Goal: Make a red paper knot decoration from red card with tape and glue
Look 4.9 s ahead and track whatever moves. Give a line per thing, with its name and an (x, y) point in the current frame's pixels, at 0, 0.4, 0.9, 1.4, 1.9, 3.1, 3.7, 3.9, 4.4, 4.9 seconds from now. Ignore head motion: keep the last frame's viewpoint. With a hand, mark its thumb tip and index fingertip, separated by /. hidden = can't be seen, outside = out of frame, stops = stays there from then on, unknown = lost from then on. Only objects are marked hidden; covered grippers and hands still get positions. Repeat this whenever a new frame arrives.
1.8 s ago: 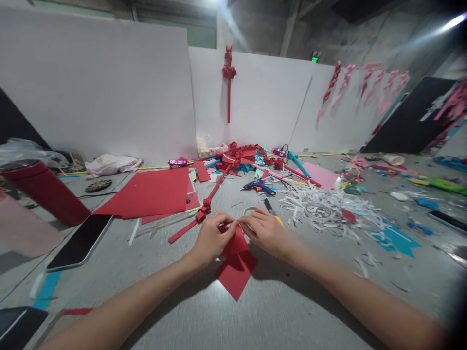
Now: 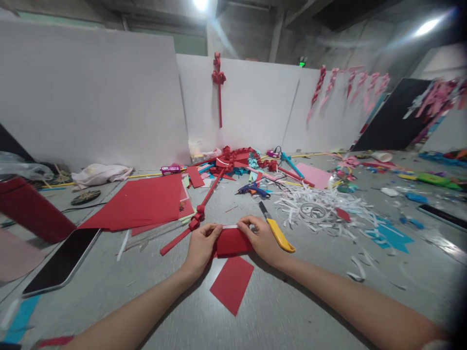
small red card with taped edge: (231, 241) (235, 238) (238, 236) (235, 237) (237, 233) (236, 233) stops
white tape backing strip: (231, 227) (232, 223) (235, 223) (236, 222) (237, 220) (233, 222) (232, 222) (232, 222) (240, 218) (239, 218)
left hand: (225, 225)/(226, 231) (226, 224)/(225, 230) (229, 227)/(227, 230) (229, 228)/(229, 232) (232, 233)/(234, 237) (230, 235)/(235, 237) (231, 235)/(235, 237) (230, 235)/(234, 237) (230, 235)/(231, 236) (230, 234)/(232, 229)
right hand: (241, 224)/(240, 229) (245, 219)/(242, 222) (248, 216)/(244, 219) (239, 236)/(232, 233) (237, 237)/(231, 234) (237, 240)/(231, 235) (237, 238)/(231, 235) (237, 237)/(231, 236) (238, 234)/(236, 236) (239, 235)/(236, 236)

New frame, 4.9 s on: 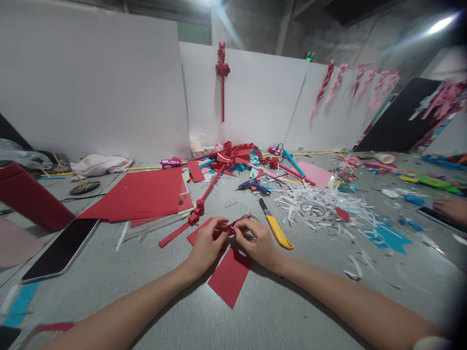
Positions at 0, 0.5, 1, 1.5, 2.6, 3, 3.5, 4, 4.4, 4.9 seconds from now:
small red card with taped edge: (231, 229) (230, 225) (224, 219) (227, 222) (225, 221) (221, 221) (222, 226) (222, 217) (227, 229) (227, 224)
white tape backing strip: (238, 214) (236, 214) (247, 201) hidden (242, 209) (235, 216) (231, 221) (229, 224) (230, 218) (231, 212)
left hand: (229, 230)/(231, 224) (222, 222)/(225, 226) (215, 218)/(215, 225) (215, 221)/(215, 227) (215, 217)/(216, 219) (213, 217)/(204, 212) (234, 238)/(224, 229) (227, 231)/(225, 232) (221, 227)/(225, 232) (214, 217)/(214, 224)
right hand: (238, 230)/(234, 232) (247, 216)/(243, 217) (258, 199)/(257, 201) (264, 194)/(263, 195) (246, 209)/(246, 210) (238, 215)/(239, 223) (234, 220)/(233, 227) (233, 225)/(229, 230) (234, 222)/(229, 227) (241, 211)/(238, 217)

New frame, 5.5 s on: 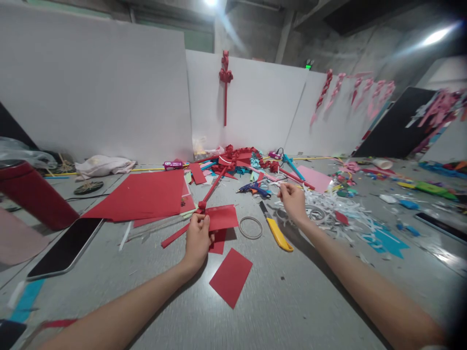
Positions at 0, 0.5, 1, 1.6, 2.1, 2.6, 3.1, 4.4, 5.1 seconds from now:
small red card with taped edge: (222, 218) (225, 216) (229, 220) (229, 222) (231, 225) stops
left hand: (210, 215)/(208, 222) (214, 214)/(210, 220) (216, 216)/(213, 221) (221, 217)/(217, 212) (223, 220)/(220, 215) (223, 219)/(220, 215) (223, 221)/(221, 216) (232, 228)/(228, 219) (232, 226)/(229, 224)
right hand: (281, 185)/(278, 188) (256, 198)/(251, 197) (242, 218)/(241, 226) (241, 219)/(241, 227) (232, 239)/(236, 207) (230, 243)/(232, 214) (230, 240)/(233, 216) (236, 229)/(237, 220) (237, 227)/(238, 223)

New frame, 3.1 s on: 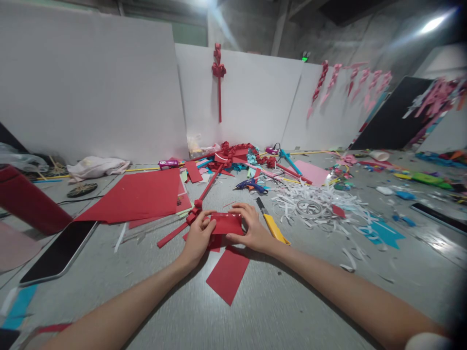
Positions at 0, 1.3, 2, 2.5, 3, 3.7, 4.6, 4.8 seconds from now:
left hand: (218, 219)/(217, 214) (228, 226)/(224, 217) (227, 224)/(225, 222) stops
right hand: (226, 238)/(229, 214) (232, 226)/(233, 217) (233, 224)/(234, 221) (232, 225)/(233, 222) (232, 225)/(234, 223) (233, 225)/(234, 222) (232, 224)/(233, 220) (232, 225)/(230, 217)

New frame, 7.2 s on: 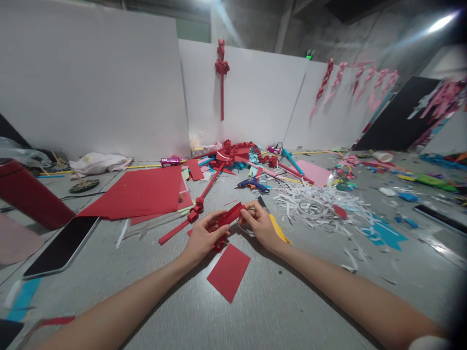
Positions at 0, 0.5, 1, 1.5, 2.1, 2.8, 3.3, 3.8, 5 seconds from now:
left hand: (230, 224)/(227, 213) (230, 223)/(227, 215) (230, 224)/(226, 217) (230, 224)/(224, 217) (230, 225)/(225, 217) (229, 224)/(225, 218) (230, 224)/(226, 219) (230, 223)/(227, 220) (226, 220)/(225, 225)
right hand: (244, 210)/(245, 213) (244, 210)/(245, 214) (243, 211)/(245, 215) (243, 212)/(245, 215) (242, 213)/(246, 216) (242, 213)/(244, 216) (242, 213)/(245, 216) (242, 213)/(245, 215) (242, 215)/(240, 202)

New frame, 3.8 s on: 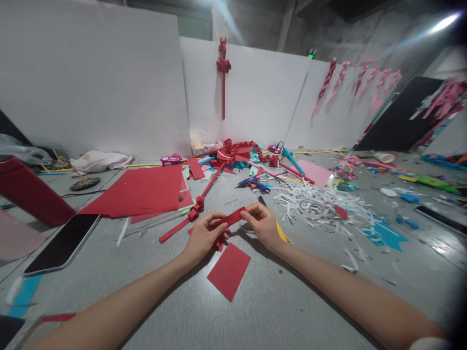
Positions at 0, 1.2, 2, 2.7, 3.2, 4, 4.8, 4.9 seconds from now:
small red card with taped edge: (231, 219) (232, 220) (230, 218) (229, 217) (231, 216) (231, 228) (234, 237) (232, 237)
left hand: (231, 222)/(227, 219) (226, 220)/(226, 224) (216, 210)/(218, 209) (219, 214)/(225, 215) (230, 224)/(229, 215) (233, 225)/(233, 228) (234, 226)/(231, 229) (231, 223)/(228, 228)
right hand: (243, 212)/(246, 215) (242, 214)/(241, 202) (246, 213)/(243, 210) (244, 214)/(245, 199) (247, 206)/(240, 208) (241, 217)/(240, 221) (233, 228)/(233, 229) (233, 229)/(230, 229)

